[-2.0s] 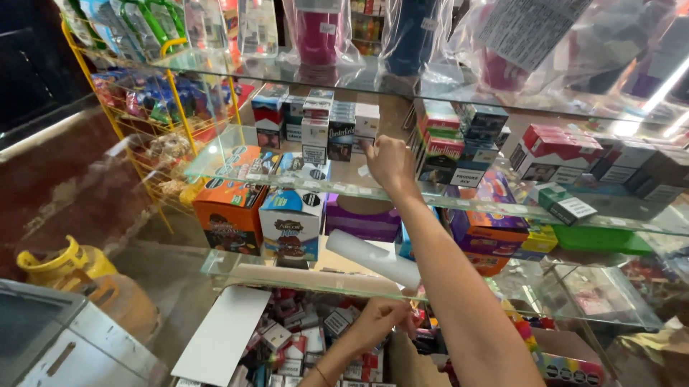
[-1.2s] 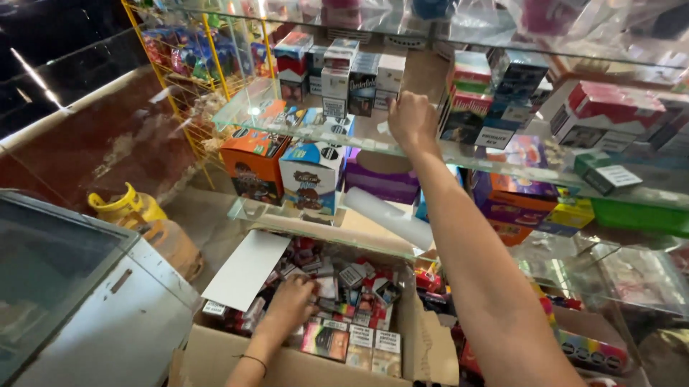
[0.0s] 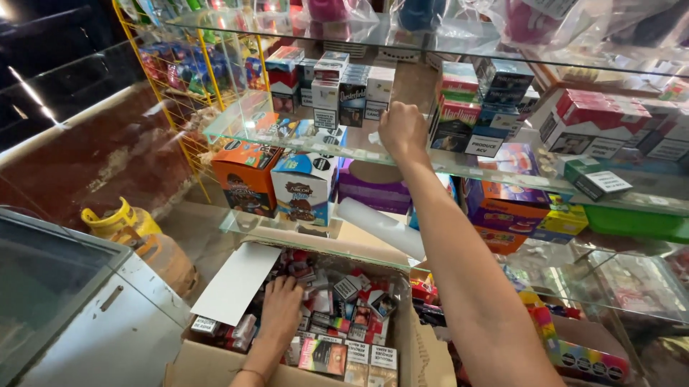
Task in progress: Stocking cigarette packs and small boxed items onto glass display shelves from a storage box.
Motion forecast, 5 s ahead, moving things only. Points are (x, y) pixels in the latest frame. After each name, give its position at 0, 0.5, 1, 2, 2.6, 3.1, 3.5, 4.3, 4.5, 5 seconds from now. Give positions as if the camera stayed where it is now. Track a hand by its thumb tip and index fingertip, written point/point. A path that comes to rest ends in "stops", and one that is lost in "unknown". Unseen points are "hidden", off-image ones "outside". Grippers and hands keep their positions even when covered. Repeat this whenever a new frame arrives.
white tissue: (375, 138) (373, 137) (357, 213) (359, 238) (371, 229) (361, 227) (372, 214) (384, 235) (396, 245) (403, 169)
white cigarette pack: hidden (330, 298) (351, 263) (353, 268) (370, 210) (368, 204) (364, 201) (362, 204) (373, 211) (400, 127)
left hand: (292, 304)/(302, 290) (332, 309)/(327, 304) (342, 252)/(371, 271) (350, 233)/(375, 232) (357, 203)/(386, 218) (353, 190)/(379, 196) (373, 191)/(377, 195) (342, 183)/(357, 167) (351, 186)/(378, 176) (358, 292)/(360, 276)
right hand: (388, 111)/(391, 128) (385, 108)/(390, 116) (364, 232)/(360, 213) (345, 297)/(358, 240) (359, 280)/(366, 236) (350, 274)/(362, 231) (373, 249)/(369, 218) (400, 254)/(386, 236) (393, 224)/(395, 208) (397, 144)/(405, 147)

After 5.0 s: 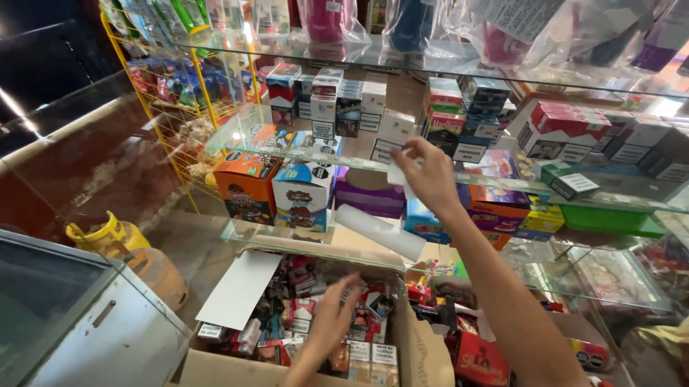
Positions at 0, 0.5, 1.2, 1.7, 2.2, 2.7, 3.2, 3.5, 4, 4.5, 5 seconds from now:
white tissue: (397, 174) (371, 156) (375, 152) (376, 151) (377, 152) (376, 154) (377, 154) (378, 155) (376, 156) (412, 166) (414, 233)
white cigarette pack: (393, 135) (355, 143) (335, 82) (329, 70) stops
white cardboard sheet: (240, 289) (240, 289) (240, 289) (240, 289) (240, 289) (240, 289) (240, 289) (240, 289) (243, 303) (252, 301) (252, 301)
left hand: (358, 290)/(359, 276) (339, 193)/(342, 184) (331, 99)/(333, 97) (328, 84)/(332, 74) (324, 80)/(334, 71) (339, 270)/(339, 272) (305, 273)/(303, 256) (297, 265)/(298, 262) (304, 280)/(307, 275) (376, 232)/(376, 225) (397, 242)/(408, 247)
right hand: (391, 151)/(398, 154) (369, 142)/(370, 132) (365, 146)/(371, 127) (366, 146)/(369, 131) (365, 145)/(370, 131) (368, 147)/(370, 131) (368, 147)/(370, 132) (367, 148)/(371, 134) (366, 149)/(368, 136) (407, 165)/(415, 141) (412, 262)/(399, 241)

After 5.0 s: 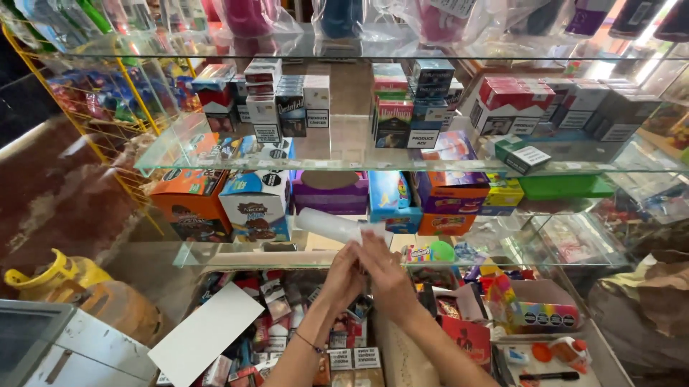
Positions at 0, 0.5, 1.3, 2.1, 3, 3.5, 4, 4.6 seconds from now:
white tissue: (374, 232) (359, 281) (352, 239) (369, 235) (351, 236) (363, 270) (370, 244) (378, 263)
dark blue cigarette pack: (341, 235) (348, 236) hidden (357, 256) (360, 265) (348, 241) (352, 234) (369, 243)
left hand: (358, 244)/(370, 248) (342, 236)/(354, 235) (329, 243)/(362, 234) (354, 244)/(371, 234) (354, 241)/(361, 225) (343, 237)/(349, 231) (340, 236)/(375, 241) (359, 244)/(383, 241)
right hand: (376, 262)/(358, 244) (386, 316)/(352, 287) (317, 294)/(330, 243) (363, 258)/(349, 241) (373, 254)/(345, 235) (388, 298)/(363, 273) (366, 275)/(343, 252) (381, 282)/(372, 279)

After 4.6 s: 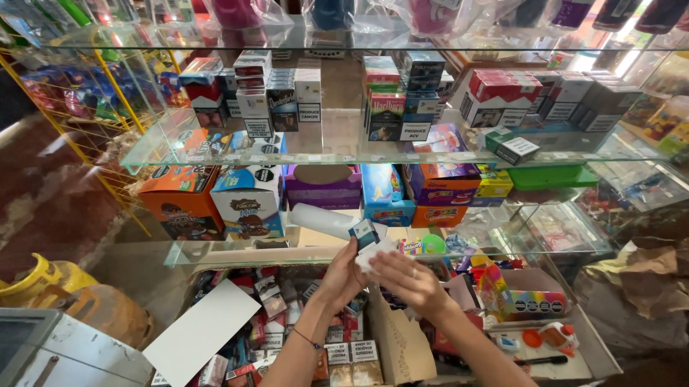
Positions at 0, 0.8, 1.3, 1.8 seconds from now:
white tissue: (375, 255) (386, 244) hidden hidden
dark blue cigarette pack: (365, 235) (372, 238) (219, 129) hidden
left hand: (355, 237)/(379, 233) (368, 249)/(352, 215) (335, 232)/(348, 219) (355, 236)/(366, 234)
right hand: (378, 274)/(370, 271) (368, 250)/(372, 233) (227, 143)/(217, 125) (249, 109)/(235, 111)

